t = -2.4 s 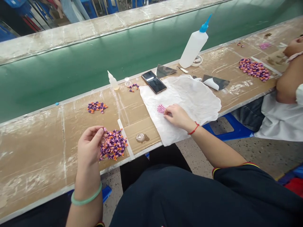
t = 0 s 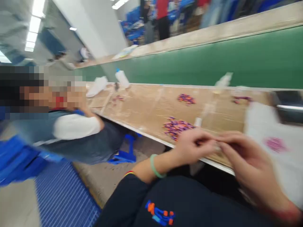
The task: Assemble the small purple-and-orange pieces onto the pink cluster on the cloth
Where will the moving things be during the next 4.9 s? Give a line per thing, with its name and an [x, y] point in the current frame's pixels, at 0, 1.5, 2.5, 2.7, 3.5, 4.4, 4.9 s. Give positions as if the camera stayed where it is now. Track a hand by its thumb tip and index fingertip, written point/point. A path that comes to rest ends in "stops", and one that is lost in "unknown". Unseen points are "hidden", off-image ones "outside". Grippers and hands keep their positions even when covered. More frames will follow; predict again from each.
small purple-and-orange piece: hidden [223, 142] [197, 138] [197, 141] [215, 144] [205, 142] [212, 146]
left hand: [221, 148]/[220, 150] [226, 145]/[217, 147] [201, 141]/[195, 139] [200, 142]/[194, 141] [220, 147]/[209, 146] [210, 145]/[198, 143] [214, 150]/[207, 146]

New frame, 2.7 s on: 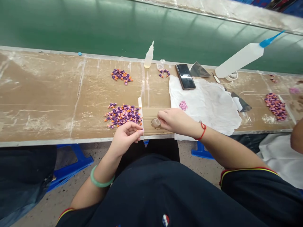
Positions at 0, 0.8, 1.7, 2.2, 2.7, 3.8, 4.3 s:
small purple-and-orange piece: [143, 131] [160, 134] [151, 134] [158, 137] [164, 139] [162, 136] [145, 119]
left hand: [146, 132]/[141, 131] [166, 139]/[155, 137] [157, 137]/[145, 135] [161, 141]/[154, 138] [169, 146]/[161, 142] [167, 141]/[159, 139] [143, 123]/[145, 125]
right hand: [160, 120]/[163, 122] [162, 133]/[167, 134] [163, 122]/[164, 124] [166, 131]/[168, 133] [170, 139]/[171, 143] [168, 136]/[168, 142] [185, 118]/[178, 119]

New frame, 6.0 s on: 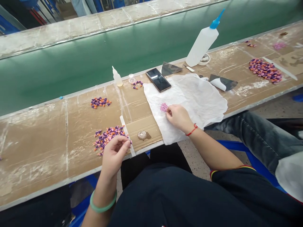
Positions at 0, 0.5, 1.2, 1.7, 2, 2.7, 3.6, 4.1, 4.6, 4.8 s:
small purple-and-orange piece: [130, 141] [157, 138] [159, 147] [157, 139] [156, 135] [153, 142] [127, 153] [126, 155] [130, 155] [132, 155]
left hand: [130, 141]/[129, 144] [158, 137]/[156, 124] [161, 145]/[160, 139] [158, 132]/[159, 135] [156, 137]/[155, 141] [156, 143]/[151, 145] [130, 155]/[127, 154] [128, 159]/[125, 157] [134, 160]/[128, 160] [134, 160]/[130, 160]
right hand: [168, 113]/[168, 115] [160, 122]/[163, 125] [163, 132]/[158, 140] [157, 132]/[158, 131] [158, 133]/[157, 134] [158, 140]/[159, 143] [143, 134]/[147, 136] [130, 151]/[136, 149] [132, 156]/[137, 156] [136, 155]/[138, 156]

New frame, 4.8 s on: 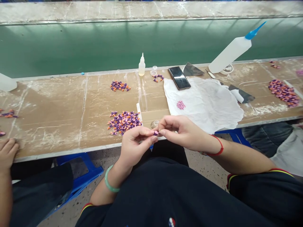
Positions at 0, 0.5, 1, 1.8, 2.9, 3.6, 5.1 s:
small purple-and-orange piece: [156, 133] [157, 132] [149, 132] [122, 122] hidden hidden hidden
small purple-and-orange piece: hidden hidden hidden hidden hidden [126, 110] [186, 127]
left hand: [158, 138]/[154, 137] [159, 137]/[154, 136] [152, 141]/[148, 136] [123, 124]/[122, 125] [114, 94]/[116, 93] [128, 109]/[123, 110] [185, 126]/[184, 132]
right hand: [160, 134]/[161, 135] [161, 133]/[161, 136] [154, 136]/[154, 135] [171, 111]/[169, 115] [192, 108]/[190, 111] [185, 111]/[184, 111] [190, 123]/[194, 130]

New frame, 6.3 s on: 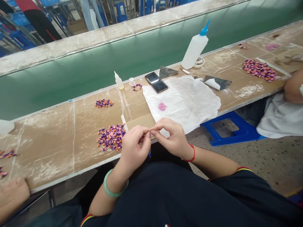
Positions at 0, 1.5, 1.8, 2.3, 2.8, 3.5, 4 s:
small purple-and-orange piece: [150, 133] [149, 134] [147, 135] [126, 140] [127, 143] [129, 145] [130, 146]
left hand: [148, 133]/[152, 136] [146, 133]/[147, 138] [146, 132]/[146, 137] [127, 141]/[126, 140] [129, 144]/[127, 144] [129, 149]/[129, 147] [131, 150]/[130, 148]
right hand: [153, 131]/[152, 134] [151, 132]/[153, 136] [148, 133]/[151, 135] [147, 131]/[149, 131] [143, 130]/[147, 130] [135, 142]/[138, 144] [135, 144]/[138, 147]

